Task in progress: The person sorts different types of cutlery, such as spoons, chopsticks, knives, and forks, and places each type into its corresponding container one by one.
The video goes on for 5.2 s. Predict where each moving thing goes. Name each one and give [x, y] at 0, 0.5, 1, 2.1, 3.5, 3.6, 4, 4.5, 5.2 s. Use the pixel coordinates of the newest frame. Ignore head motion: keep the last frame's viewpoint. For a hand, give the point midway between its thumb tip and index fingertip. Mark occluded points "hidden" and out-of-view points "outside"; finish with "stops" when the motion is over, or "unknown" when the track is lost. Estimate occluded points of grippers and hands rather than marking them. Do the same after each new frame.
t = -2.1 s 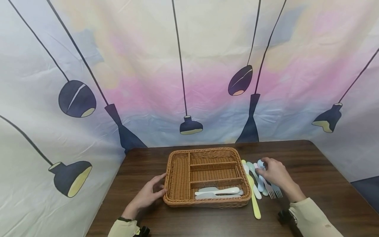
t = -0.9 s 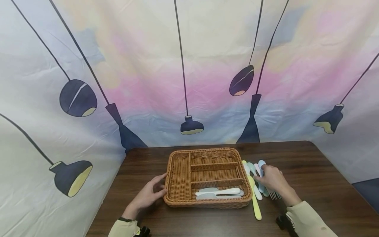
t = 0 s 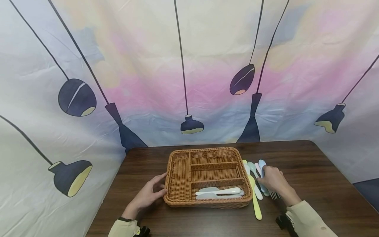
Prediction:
light blue plastic spoon: [266, 173] [265, 172] [265, 172] [259, 167] [249, 159] [248, 159] [246, 159] [244, 160] [240, 161]
right hand: [257, 178] [259, 176] [260, 175] [256, 168] [247, 160] [246, 160] [244, 162] [242, 162] [238, 164]

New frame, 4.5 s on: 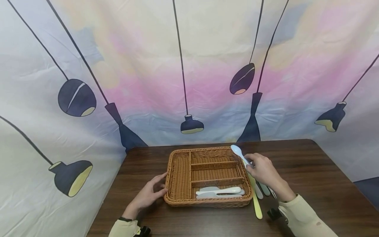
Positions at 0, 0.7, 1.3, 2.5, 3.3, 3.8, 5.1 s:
light blue plastic spoon: [244, 159] [241, 161] [231, 161] [221, 165] [215, 174] stops
right hand: [242, 162] [238, 163] [228, 163] [221, 166] [215, 167] [217, 165] [228, 163]

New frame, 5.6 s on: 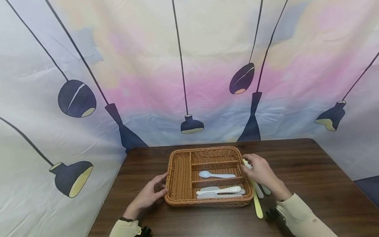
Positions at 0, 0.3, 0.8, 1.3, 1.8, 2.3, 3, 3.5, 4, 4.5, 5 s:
mint green plastic spoon: [263, 186] [263, 186] [263, 186] [263, 186] [258, 176] [259, 176] [260, 176] [263, 174] [258, 166] [253, 162] [246, 159]
right hand: [237, 162] [242, 162] [247, 166] [250, 170] [252, 173] [253, 176] [255, 177] [258, 174] [253, 166] [248, 161] [241, 158]

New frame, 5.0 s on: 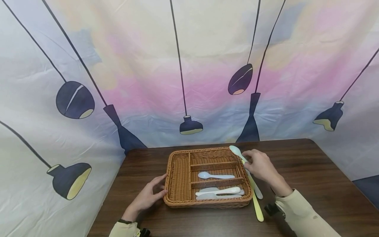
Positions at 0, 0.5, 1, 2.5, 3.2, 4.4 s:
mint green plastic spoon: [245, 160] [234, 159] [224, 161] [215, 178] stops
right hand: [240, 159] [229, 159] [218, 162] [216, 164] [225, 162] [245, 166]

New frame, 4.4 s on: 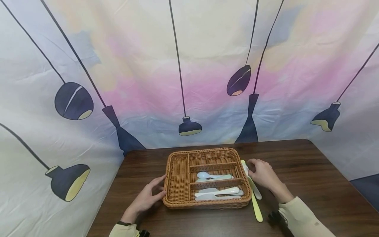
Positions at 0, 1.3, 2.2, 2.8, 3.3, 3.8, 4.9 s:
white plastic spoon: [252, 182] [251, 181] [253, 180] [254, 179] [255, 175] [255, 169] [241, 157]
right hand: [244, 167] [245, 178] [247, 179] [247, 177] [249, 174] [248, 168] [235, 157]

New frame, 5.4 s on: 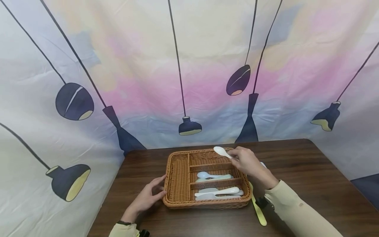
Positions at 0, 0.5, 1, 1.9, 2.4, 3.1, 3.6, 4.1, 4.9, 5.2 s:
white plastic spoon: [231, 157] [224, 159] [217, 171] [215, 173] stops
right hand: [224, 157] [216, 159] [211, 162] [214, 160] [219, 160] [229, 162] [235, 165] [243, 173] [246, 188] [246, 189]

